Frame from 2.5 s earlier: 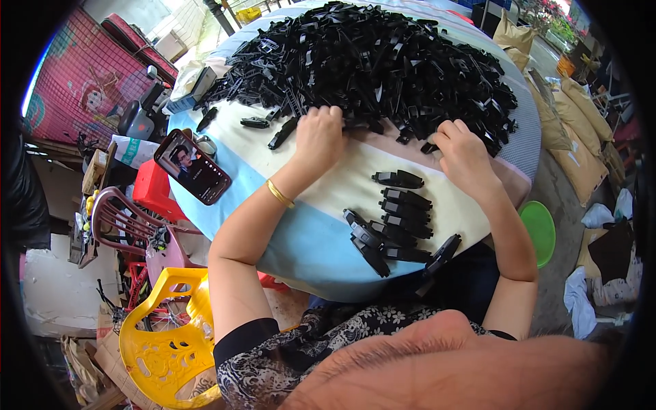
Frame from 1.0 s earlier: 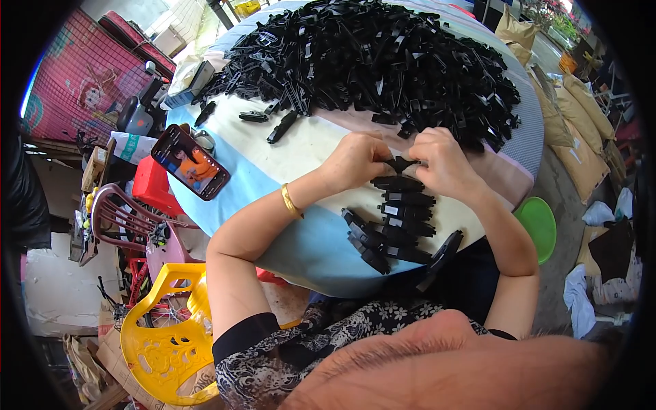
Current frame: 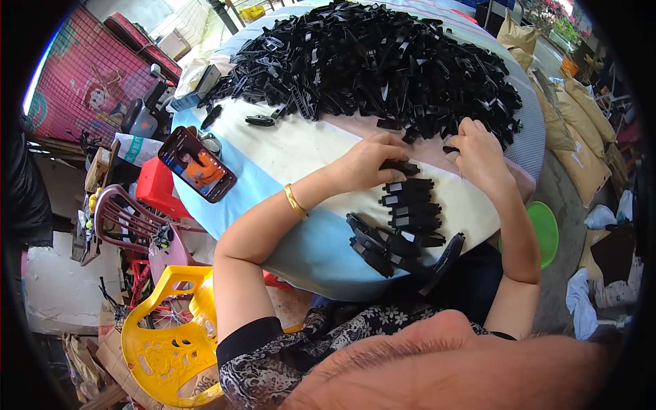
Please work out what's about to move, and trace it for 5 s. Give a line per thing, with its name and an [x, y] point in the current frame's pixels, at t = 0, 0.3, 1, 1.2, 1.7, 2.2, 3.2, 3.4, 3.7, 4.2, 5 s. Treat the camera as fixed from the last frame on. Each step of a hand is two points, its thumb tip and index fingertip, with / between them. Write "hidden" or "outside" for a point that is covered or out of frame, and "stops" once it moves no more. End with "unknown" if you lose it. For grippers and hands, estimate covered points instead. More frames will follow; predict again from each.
black plastic clip: [399, 166] [394, 155] [404, 163] [407, 165] [415, 207] stops
black plastic clip: hidden hidden hidden hidden hidden [370, 107] [409, 169] [408, 169] [409, 166] [410, 165] [424, 196]
left hand: [396, 176]/[402, 159] [387, 170]/[391, 151] [390, 169]/[394, 156] [389, 174]/[385, 164] [375, 122]/[388, 108] [379, 119]/[379, 103] [396, 175]/[396, 162] [395, 173]/[395, 160] [394, 172]/[393, 158] [393, 172]/[394, 160] [413, 189]/[414, 178]
right hand: [458, 153]/[454, 145] [436, 158]/[428, 139] [435, 168]/[426, 159] [433, 170]/[426, 163] [453, 143]/[456, 130] [468, 144]/[471, 132] [437, 155]/[444, 152] [433, 159]/[434, 149] [439, 163]/[431, 150] [443, 169]/[434, 161] [463, 146]/[464, 136]

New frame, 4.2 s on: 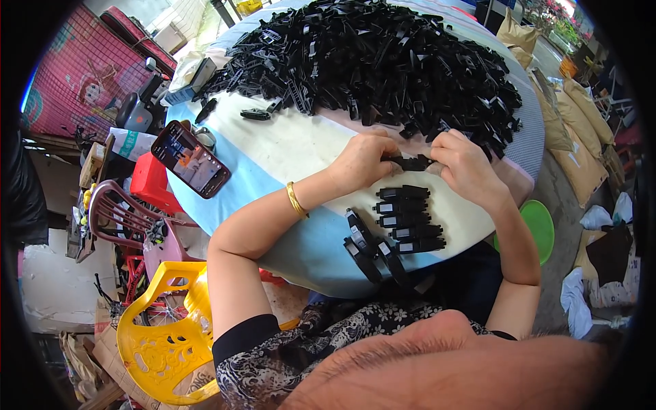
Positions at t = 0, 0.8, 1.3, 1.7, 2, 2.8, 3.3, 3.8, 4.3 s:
black plastic clip: [409, 162] [422, 194] [422, 194] [422, 194] [422, 194] [422, 194] [422, 194] [422, 194] hidden
black plastic clip: hidden hidden [425, 169] [408, 162] [409, 163] [412, 166] [411, 203] stops
left hand: [391, 168]/[392, 157] [411, 186]/[412, 176] [405, 179]/[422, 159] [396, 169]/[399, 154] [392, 170]/[394, 156] [395, 173]/[397, 163] [315, 106]/[295, 92] [362, 137]/[365, 119] [384, 167]/[384, 150]
right hand: [442, 166]/[433, 158] [462, 144]/[463, 134] [441, 155]/[440, 146] [471, 164]/[471, 151] [432, 154]/[423, 142] [430, 170]/[425, 163] [441, 149]/[432, 128] [449, 150]/[439, 137] [429, 197]/[422, 188]

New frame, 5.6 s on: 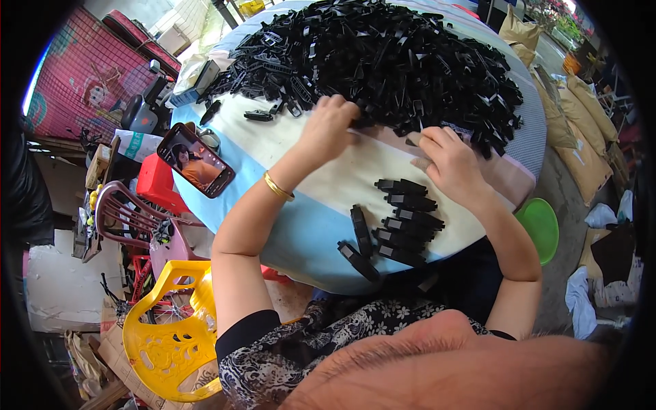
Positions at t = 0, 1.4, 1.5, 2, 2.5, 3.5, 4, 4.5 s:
black plastic clip: hidden [404, 163] [404, 166] [388, 173] stops
black plastic clip: hidden hidden hidden hidden [371, 147] [365, 146] [376, 155] [372, 161]
left hand: [356, 137]/[355, 124] [389, 172]/[386, 160] [392, 175]/[388, 162] [338, 116]/[342, 103] [375, 161]/[375, 148] [371, 165]/[371, 157] [375, 167]/[378, 149] [311, 107]/[318, 86]
right hand: [419, 165]/[420, 153] [431, 168]/[425, 160] [425, 170]/[419, 162] [422, 134]/[423, 120] [434, 119]/[427, 107] [411, 157]/[402, 151] [414, 138]/[404, 128] [416, 149]/[404, 142]

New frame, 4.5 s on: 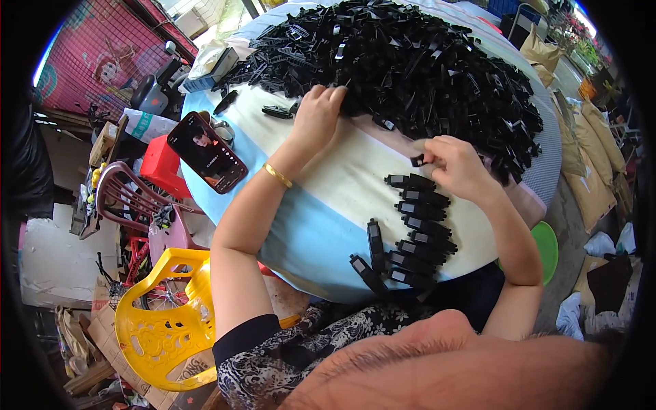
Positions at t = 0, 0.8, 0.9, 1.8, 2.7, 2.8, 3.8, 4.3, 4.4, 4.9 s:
black plastic clip: hidden [401, 158] [403, 156] [409, 193] stops
black plastic clip: hidden hidden hidden hidden [359, 146] [373, 150] [407, 168] [395, 178] stops
left hand: [335, 109]/[345, 88] [385, 165]/[386, 150] [386, 167]/[387, 154] [375, 135]/[373, 124] [350, 144]/[364, 133] [357, 148]/[370, 137] [385, 177]/[387, 169] [319, 103]/[315, 82] [338, 107]/[343, 87] [383, 137]/[384, 135]
right hand: [438, 166]/[427, 158] [421, 171]/[415, 157] [428, 163]/[422, 150] [415, 155]/[415, 141] [416, 170]/[413, 163] [420, 177]/[418, 169] [417, 176]/[418, 168] [415, 149]/[408, 135] [419, 151]/[412, 138] [432, 152]/[422, 127]

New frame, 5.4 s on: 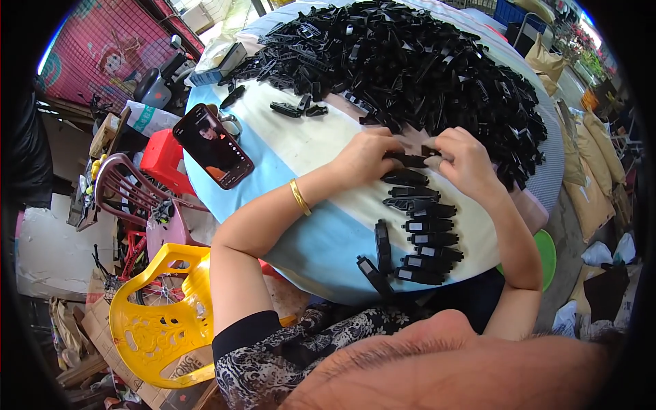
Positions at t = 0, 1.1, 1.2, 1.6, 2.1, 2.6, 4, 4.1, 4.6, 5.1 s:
black plastic clip: hidden hidden hidden hidden [404, 152] [402, 153] [431, 201] stops
black plastic clip: hidden hidden hidden hidden hidden hidden [371, 163] [379, 168] [394, 161] [407, 162]
left hand: [392, 164]/[397, 153] [348, 108]/[355, 99] [349, 108]/[358, 99] [343, 104]/[352, 94] [383, 154]/[391, 143] [390, 158]/[394, 148] [353, 167]/[357, 152] [364, 179]/[367, 162] [386, 156]/[405, 142] [390, 166]/[395, 155]
right hand: [440, 162]/[433, 150] [398, 129]/[393, 116] [409, 124]/[403, 111] [432, 146]/[424, 134] [426, 156]/[426, 149] [414, 161]/[417, 152] [426, 170]/[411, 160] [429, 183]/[415, 173] [433, 159]/[429, 147] [430, 163]/[422, 153]

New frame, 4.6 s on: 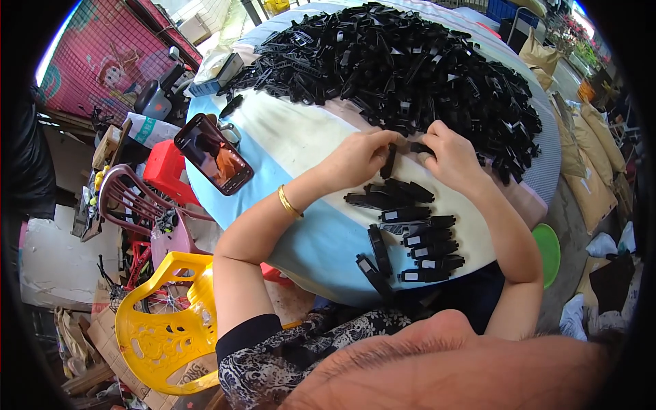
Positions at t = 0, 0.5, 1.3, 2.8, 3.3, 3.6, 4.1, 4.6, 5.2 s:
black plastic clip: [388, 161] [402, 161] [402, 164] [407, 171] stops
black plastic clip: hidden hidden hidden hidden hidden [385, 141] [396, 154] [399, 153] [403, 152]
left hand: [381, 157]/[398, 142] [385, 166]/[390, 155] [400, 179]/[397, 167] [402, 152]/[400, 136] [397, 149]/[394, 129] [394, 152]/[390, 131] [386, 162]/[389, 148] [387, 161]/[390, 145] [386, 160]/[385, 147]
right hand: [428, 157]/[423, 146] [424, 162]/[416, 152] [414, 172]/[412, 158] [480, 199]/[477, 192] [424, 103]/[429, 78] [405, 133]/[406, 125] [432, 145]/[428, 141] [415, 144]/[413, 141] [430, 153]/[426, 148]

